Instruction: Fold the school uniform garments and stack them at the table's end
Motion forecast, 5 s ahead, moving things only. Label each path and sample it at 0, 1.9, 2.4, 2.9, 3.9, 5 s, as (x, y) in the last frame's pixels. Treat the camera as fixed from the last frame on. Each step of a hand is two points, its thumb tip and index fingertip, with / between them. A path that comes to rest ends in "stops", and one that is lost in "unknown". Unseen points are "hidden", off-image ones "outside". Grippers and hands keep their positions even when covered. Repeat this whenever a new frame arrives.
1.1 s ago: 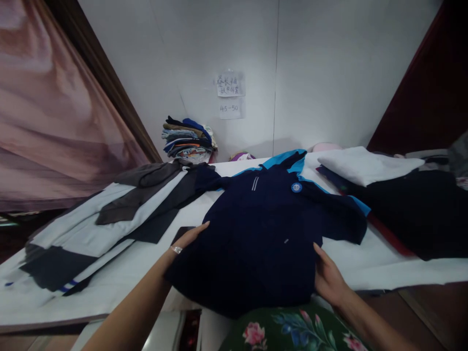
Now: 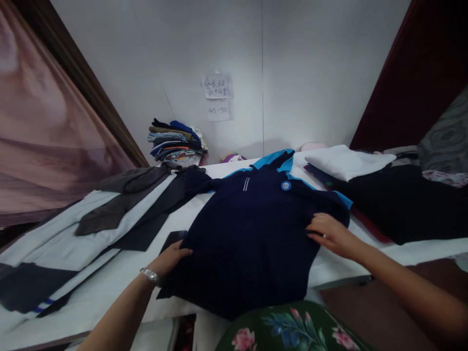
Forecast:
navy and light blue school uniform top: (247, 234) (264, 215) (267, 220) (269, 221) (245, 218) (266, 216)
left hand: (194, 252)/(198, 248) (204, 235)/(202, 242) (202, 253)/(199, 248) (197, 250)/(195, 242) (266, 225)/(265, 221) (253, 199)/(246, 193)
right hand: (313, 235)/(305, 232) (333, 210)/(331, 209) (340, 216)/(330, 211) (339, 224)/(333, 219) unknown

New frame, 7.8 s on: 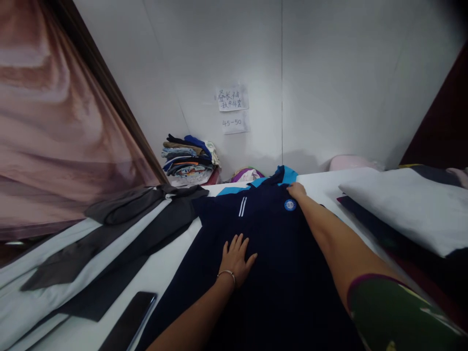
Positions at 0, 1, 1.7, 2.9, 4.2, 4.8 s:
navy and light blue school uniform top: (267, 258) (276, 270) (271, 281) (261, 280) (262, 281) (266, 290)
left hand: (255, 253)/(248, 238) (256, 251)/(249, 236) (258, 253)/(251, 237) (210, 216)/(207, 214) (221, 241)/(217, 230) (213, 296)/(211, 272)
right hand: (285, 186)/(286, 187) (325, 214)/(329, 210) (295, 260)/(291, 241) (291, 286)/(286, 262) (288, 285)/(287, 260) (315, 328)/(312, 293)

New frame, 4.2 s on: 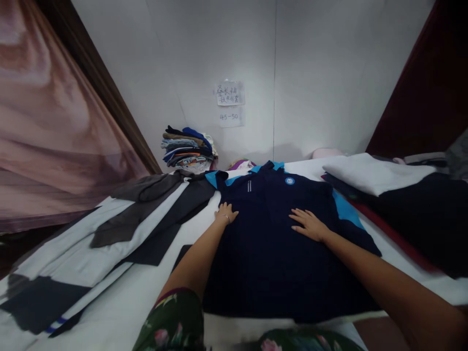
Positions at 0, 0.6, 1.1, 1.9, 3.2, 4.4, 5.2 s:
navy and light blue school uniform top: (272, 232) (277, 233) (285, 237) (284, 237) (285, 239) (274, 241) (280, 241)
left hand: (237, 210)/(230, 204) (240, 242)/(233, 231) (262, 314)/(263, 295) (274, 302)/(278, 289) (182, 312)/(201, 288) unknown
right hand: (292, 228)/(288, 217) (310, 246)/(306, 231) (346, 312)/(328, 281) (310, 287)/(297, 276) (313, 310)/(296, 305) (366, 243)/(366, 231) (308, 291)/(296, 276)

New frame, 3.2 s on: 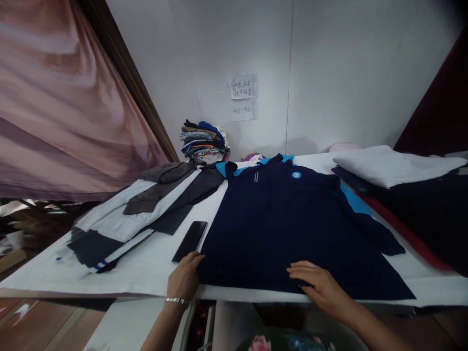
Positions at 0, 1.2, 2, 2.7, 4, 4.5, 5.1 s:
navy and light blue school uniform top: (284, 222) (275, 226) (276, 221) (279, 225) (262, 221) (260, 222) (260, 208)
right hand: (303, 285)/(287, 279) (370, 234)/(371, 224) (296, 264)/(288, 252) (368, 252)/(369, 239) (282, 256)/(272, 242) (284, 237)/(280, 223) (273, 223)/(274, 209)

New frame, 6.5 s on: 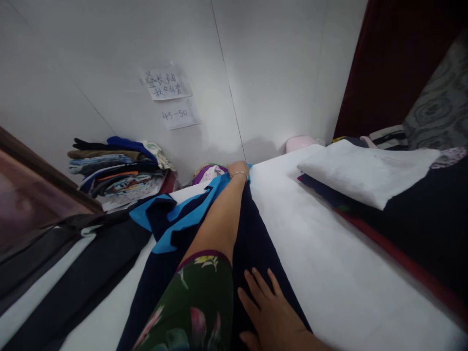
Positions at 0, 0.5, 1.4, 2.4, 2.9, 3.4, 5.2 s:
navy and light blue school uniform top: (240, 255) (223, 260) (217, 298) (229, 337) outside (229, 339) (219, 289)
left hand: (245, 168)/(244, 171) (252, 191)/(249, 186) (161, 253)/(162, 238) (217, 318)/(207, 298) outside/(219, 333) outside/(243, 345) outside/(290, 317)

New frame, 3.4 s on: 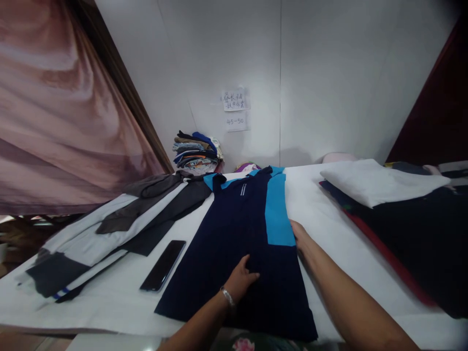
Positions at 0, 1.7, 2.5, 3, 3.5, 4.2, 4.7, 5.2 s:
navy and light blue school uniform top: (247, 244) (244, 229) (250, 237) (247, 234) (247, 233) (248, 232) (250, 231) (252, 231)
left hand: (261, 272)/(252, 256) (278, 265)/(283, 247) (258, 198)/(255, 195) (247, 198)/(247, 202) stops
right hand: (279, 219)/(276, 222) (274, 163)/(273, 165) (274, 175)/(276, 171) (274, 175)/(270, 177) (269, 186)/(271, 187) (275, 182)/(277, 183) (274, 179)/(275, 180) (284, 168)/(285, 169)

